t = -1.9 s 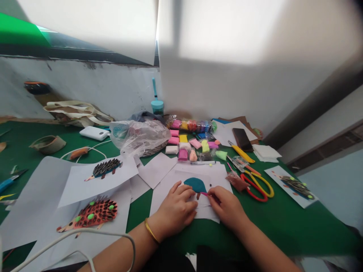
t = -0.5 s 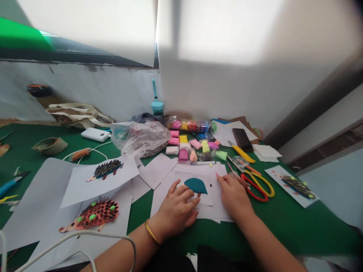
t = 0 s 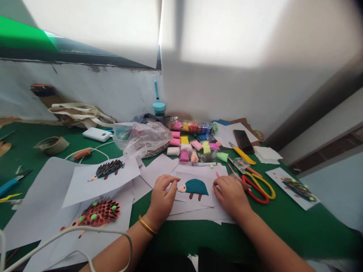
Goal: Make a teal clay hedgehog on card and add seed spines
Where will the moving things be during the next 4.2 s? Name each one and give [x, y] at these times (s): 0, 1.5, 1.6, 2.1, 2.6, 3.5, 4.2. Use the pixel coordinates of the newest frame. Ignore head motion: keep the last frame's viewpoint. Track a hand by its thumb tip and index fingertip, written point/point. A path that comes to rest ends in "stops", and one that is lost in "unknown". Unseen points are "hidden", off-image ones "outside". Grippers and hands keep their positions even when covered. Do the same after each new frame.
black clay packet: [209, 157] [209, 157] [209, 157] [206, 159] [191, 184] [193, 191] [195, 187]
left hand: [176, 181]/[180, 181] [177, 182]/[181, 182] [177, 182]/[181, 182] [177, 182]/[181, 180] [181, 188]/[185, 182] [184, 186]/[184, 190] [185, 192]/[190, 187]
right hand: [215, 185]/[215, 187] [216, 160]/[213, 158] [212, 160]/[208, 155] [206, 164]/[203, 158] [194, 190]/[191, 181] [196, 197]/[190, 187] [196, 195]/[192, 186]

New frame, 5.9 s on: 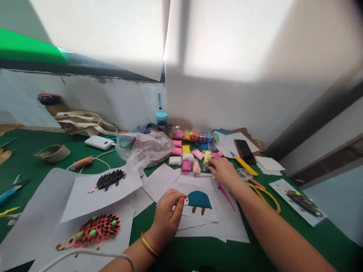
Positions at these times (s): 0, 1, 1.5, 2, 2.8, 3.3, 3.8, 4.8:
pale yellow-green clay packet: [207, 156] [207, 156] [207, 156] [207, 154] [215, 173] [192, 197] [187, 200] [208, 156]
left hand: [183, 200]/[188, 199] [184, 201]/[189, 204] [185, 200]/[189, 203] [183, 198]/[187, 201] [179, 192]/[183, 195] [188, 201]/[191, 189] [186, 199]/[185, 201] [177, 192]/[181, 189]
right hand: [210, 166]/[209, 164] [213, 167]/[214, 169] [225, 168]/[225, 171] [204, 156]/[212, 158] [215, 177]/[212, 173] [193, 202]/[188, 190] [184, 207]/[182, 193] [212, 157]/[205, 151]

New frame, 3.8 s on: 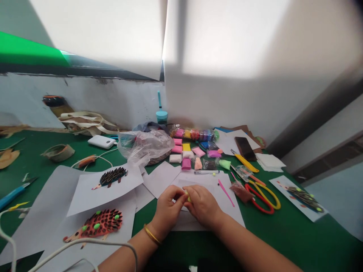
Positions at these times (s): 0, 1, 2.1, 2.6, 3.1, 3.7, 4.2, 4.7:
pale yellow-green clay packet: [187, 196] [208, 154] [209, 158] stops
left hand: [186, 194]/[185, 197] [177, 188]/[181, 185] [173, 188]/[178, 181] [183, 212]/[187, 186] [185, 215]/[187, 186] [186, 218]/[187, 186] [186, 219]/[186, 186] [174, 184]/[174, 183]
right hand: [184, 202]/[182, 189] [212, 155]/[206, 148] [223, 176]/[220, 177] [227, 175]/[223, 175] [224, 175]/[220, 176] [216, 178]/[212, 177] [207, 190]/[205, 184] [208, 189]/[205, 188]

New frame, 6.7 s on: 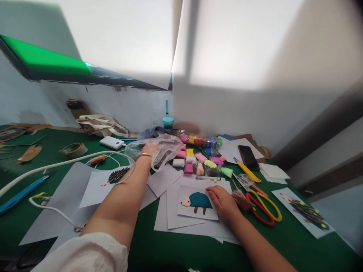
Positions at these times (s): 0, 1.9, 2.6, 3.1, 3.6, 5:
handful of sunflower seeds: hidden [143, 150] [186, 176] [189, 185] [181, 185] [181, 185]
left hand: [163, 145]/[161, 141] [149, 139]/[149, 140] [193, 169]/[191, 176] [184, 167]/[194, 173] [191, 190]/[196, 186] [194, 224]/[194, 228]
right hand: [210, 192]/[206, 191] [209, 192]/[206, 191] [210, 192]/[205, 192] [210, 193]/[206, 193] [210, 195]/[205, 196] [209, 220]/[205, 221]

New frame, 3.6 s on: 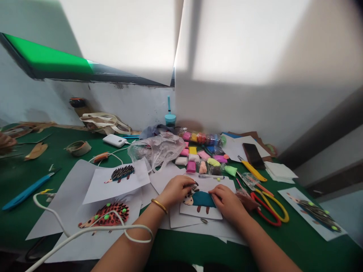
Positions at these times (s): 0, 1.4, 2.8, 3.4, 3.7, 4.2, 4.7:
single sunflower seed: [204, 221] [201, 218] hidden [206, 208] [214, 192] [217, 185] [198, 195]
left hand: [193, 189]/[198, 184] [197, 223]/[196, 227] [199, 218]/[200, 221] [204, 207]/[206, 212] unknown
right hand: [213, 194]/[208, 194] [212, 219]/[208, 219] [227, 188]/[225, 188] [204, 210]/[202, 210] [218, 191]/[214, 192] [219, 186]/[214, 183] [202, 194]/[197, 195]

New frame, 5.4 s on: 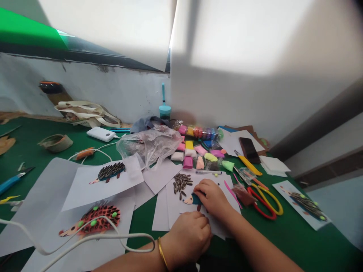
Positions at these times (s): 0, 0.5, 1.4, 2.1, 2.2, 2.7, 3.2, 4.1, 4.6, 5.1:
single sunflower seed: hidden hidden hidden hidden hidden [190, 185] [194, 184] [192, 192] [192, 193] [197, 190]
right hand: [197, 190]/[194, 193] [196, 190]/[195, 194] [198, 191]/[194, 189] [192, 192]/[189, 190] [188, 192]/[186, 191] [193, 187]/[191, 189] [196, 184]/[194, 187] [195, 190]/[192, 193] [195, 192]/[191, 194] [204, 188]/[196, 186]

